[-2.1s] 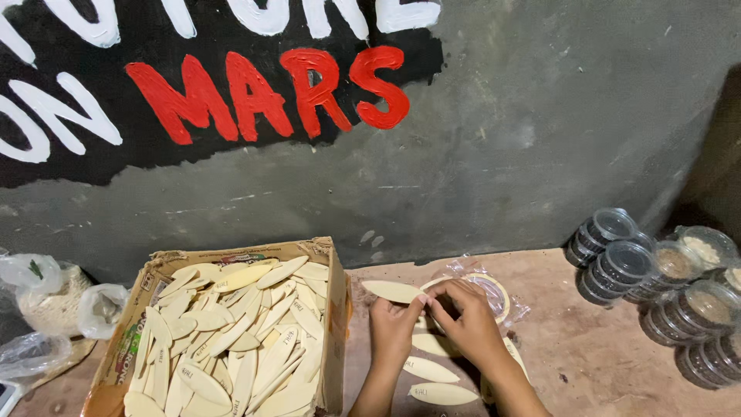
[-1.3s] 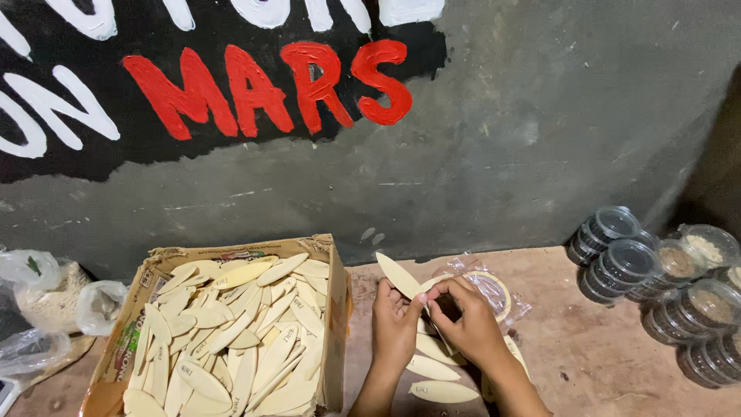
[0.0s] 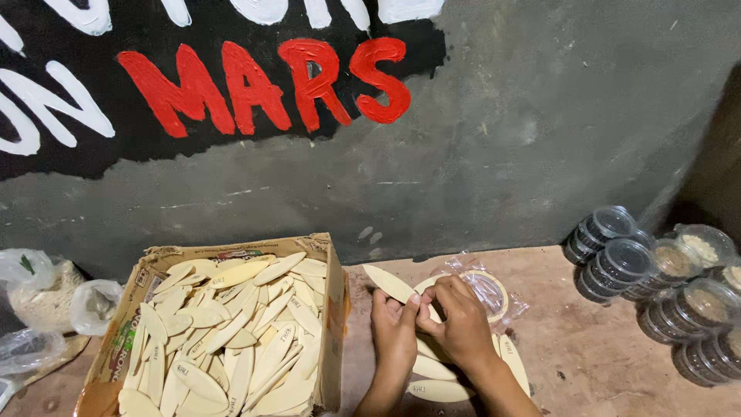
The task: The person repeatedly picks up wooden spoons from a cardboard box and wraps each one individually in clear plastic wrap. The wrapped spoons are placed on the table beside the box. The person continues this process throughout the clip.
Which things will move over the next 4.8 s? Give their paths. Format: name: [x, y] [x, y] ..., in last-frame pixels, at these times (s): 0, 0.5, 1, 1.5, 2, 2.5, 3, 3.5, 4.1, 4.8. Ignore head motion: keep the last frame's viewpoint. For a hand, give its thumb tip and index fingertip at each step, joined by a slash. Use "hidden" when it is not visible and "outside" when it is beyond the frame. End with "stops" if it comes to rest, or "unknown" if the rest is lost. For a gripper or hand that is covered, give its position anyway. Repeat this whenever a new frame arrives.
pale oval wooden piece: [390, 284] [389, 279] [394, 279] [398, 279] [394, 277] [397, 279] [405, 276] [399, 284] [409, 283] [406, 276]
roll of cream tape: [435, 316] [433, 315] [438, 314] [437, 314] [438, 315] [438, 308] [441, 305] [448, 281] [450, 280] [462, 281]
left hand: [416, 296]/[404, 293] [418, 292]/[405, 278] [418, 294]/[410, 290] [417, 298]/[407, 288] [414, 296]/[410, 289] [418, 296]/[414, 287] [418, 301]/[413, 295] [414, 309]/[398, 283] [396, 299]/[391, 279] [405, 293]/[413, 285]
right hand: [424, 301]/[430, 301] [423, 303]/[425, 300] [422, 303]/[429, 302] [423, 303]/[428, 302] [420, 307]/[423, 305] [427, 297]/[430, 296] [447, 282]/[447, 286] [456, 278]/[455, 272] [464, 281]/[459, 270] [474, 275]/[472, 268]

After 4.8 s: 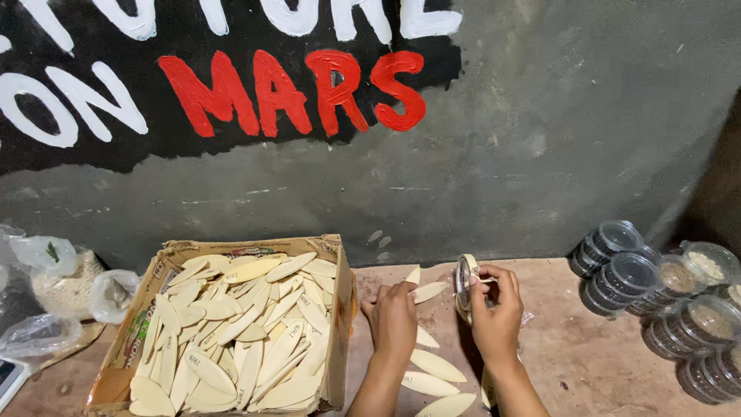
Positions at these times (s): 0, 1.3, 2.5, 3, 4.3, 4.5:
roll of cream tape: [467, 287] [461, 288] [429, 315] hidden [453, 333] [444, 340]
pale oval wooden piece: hidden hidden [398, 308] [402, 312] [416, 318] [418, 320]
left hand: [410, 298]/[418, 290] [295, 350]/[285, 324] [412, 298]/[413, 299] [408, 303]/[414, 300] [420, 299]/[414, 299] [420, 300]/[413, 296]
right hand: [479, 281]/[477, 274] [472, 284]/[471, 277] [420, 305]/[419, 298] [415, 309]/[407, 292] [450, 291]/[448, 307] [436, 298]/[438, 313]

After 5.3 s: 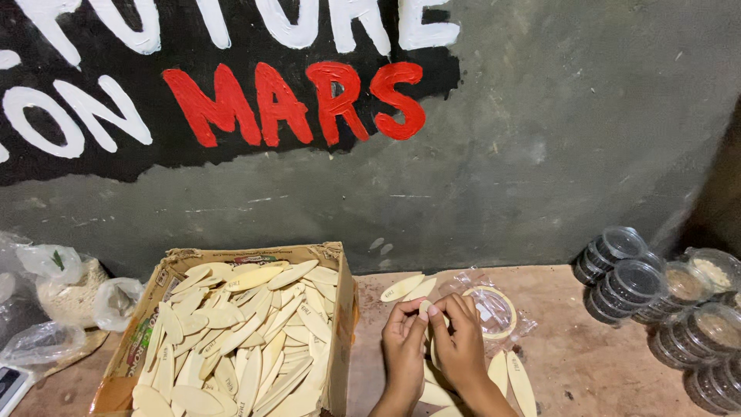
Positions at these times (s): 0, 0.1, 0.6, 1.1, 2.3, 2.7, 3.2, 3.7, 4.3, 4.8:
roll of cream tape: [434, 349] [434, 349] [432, 350] hidden [434, 341] [436, 335] [439, 328] [448, 325] [452, 330] [451, 333]
pale oval wooden piece: [425, 319] [425, 319] [423, 319] hidden [425, 321] [426, 317] [428, 313] [428, 310] [433, 306] [436, 302]
left hand: [425, 313]/[421, 305] [421, 313]/[420, 306] [419, 319]/[419, 309] [422, 311]/[421, 311] [413, 314]/[415, 319] [417, 316]/[418, 318] [410, 309]/[408, 312] [412, 309]/[413, 310] [427, 314]/[425, 308] [426, 316]/[425, 307]
right hand: [432, 307]/[431, 322] [433, 307]/[433, 322] [429, 310]/[430, 324] [426, 313]/[432, 322] [429, 310]/[435, 320] [432, 311]/[435, 304] [426, 325]/[439, 307] [434, 313]/[441, 325] [439, 308]/[445, 316] [437, 310]/[443, 317]

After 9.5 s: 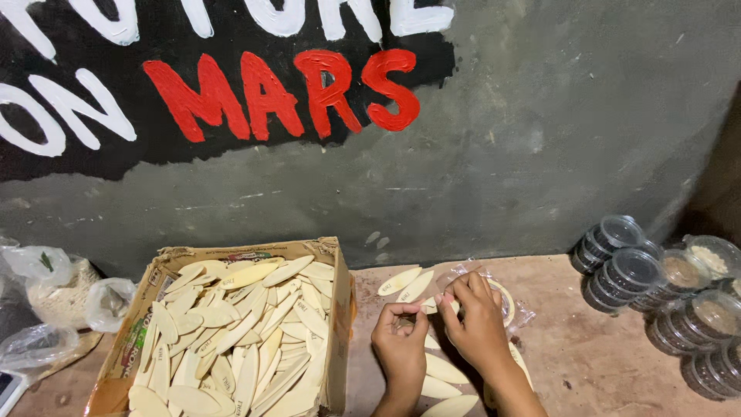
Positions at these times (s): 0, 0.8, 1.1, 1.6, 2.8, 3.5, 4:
roll of cream tape: [453, 315] [452, 314] [452, 313] [448, 317] [442, 335] stops
right hand: [440, 298]/[448, 303] [435, 304]/[451, 304] [435, 304]/[454, 282] [429, 306]/[438, 294] [436, 301]/[437, 307] [438, 302]/[444, 308] [432, 303]/[435, 293]

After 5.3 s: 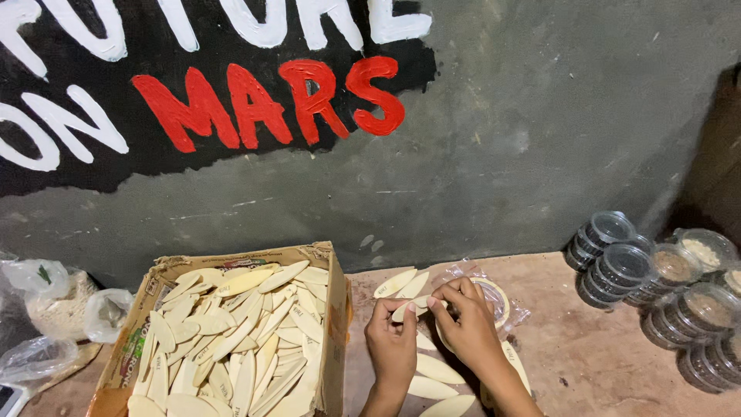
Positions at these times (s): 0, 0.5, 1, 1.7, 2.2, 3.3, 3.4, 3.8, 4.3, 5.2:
roll of cream tape: [445, 336] hidden hidden hidden [425, 324] [438, 318] [438, 317] [434, 313] [431, 315] [426, 319]
pale oval wooden piece: [416, 308] [417, 309] [413, 309] [402, 312] [395, 305] [403, 311] [403, 311] [404, 311] [393, 310] [386, 308]
left hand: [409, 305]/[408, 308] [413, 307]/[410, 310] [413, 306]/[409, 306] [390, 299]/[402, 309] [401, 300]/[394, 298] [405, 305]/[402, 310] [407, 305]/[403, 308] [407, 306]/[402, 309] [411, 305]/[410, 299] [405, 301]/[402, 296]
right hand: [431, 300]/[434, 305] [431, 300]/[437, 308] [427, 301]/[431, 301] [419, 307]/[427, 311] [412, 321]/[426, 289] [423, 303]/[427, 307] [422, 302]/[426, 307] [425, 303]/[431, 306] [421, 305]/[423, 308] [414, 320]/[423, 304]

